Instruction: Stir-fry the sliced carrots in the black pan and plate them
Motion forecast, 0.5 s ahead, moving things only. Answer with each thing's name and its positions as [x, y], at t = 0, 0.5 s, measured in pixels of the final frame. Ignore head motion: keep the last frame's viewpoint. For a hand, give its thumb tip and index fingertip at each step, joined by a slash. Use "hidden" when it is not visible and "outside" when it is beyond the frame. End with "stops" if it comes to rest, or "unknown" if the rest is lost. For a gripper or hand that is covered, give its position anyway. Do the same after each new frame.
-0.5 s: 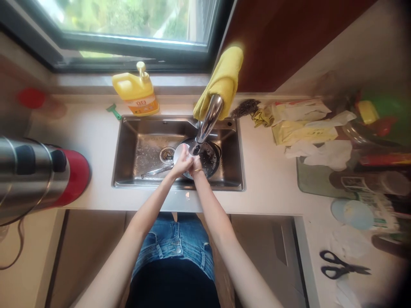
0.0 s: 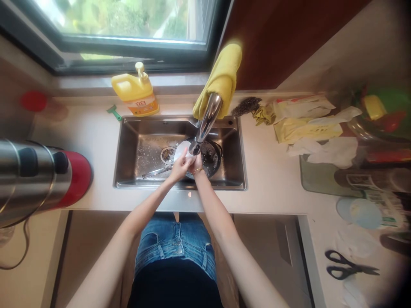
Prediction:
left hand: [190, 159]/[188, 149] [192, 173]/[193, 160]

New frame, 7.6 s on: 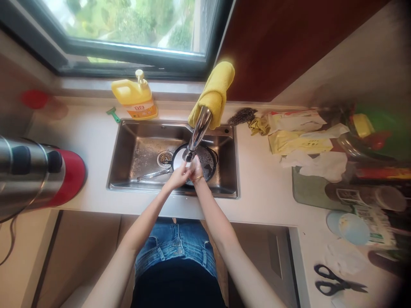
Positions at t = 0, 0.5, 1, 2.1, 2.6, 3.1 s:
white bowl: [182, 161] [181, 159] [168, 166] [154, 180] outside outside
left hand: [192, 170]/[189, 159] [188, 166]/[180, 153] [159, 166]/[159, 161] unknown
right hand: [195, 154]/[187, 154] [187, 152]/[182, 156] [219, 133]/[214, 131] [161, 182]/[166, 184] outside outside

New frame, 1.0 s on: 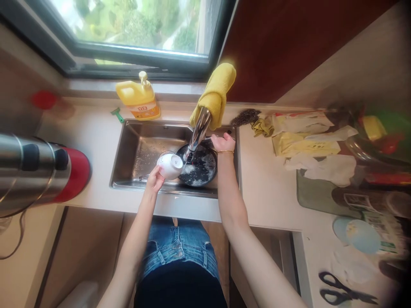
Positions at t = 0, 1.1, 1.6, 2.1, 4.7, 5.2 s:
white bowl: [170, 166] [155, 179] outside outside outside outside
right hand: [221, 134]/[216, 131] [162, 181]/[167, 183] outside outside outside outside

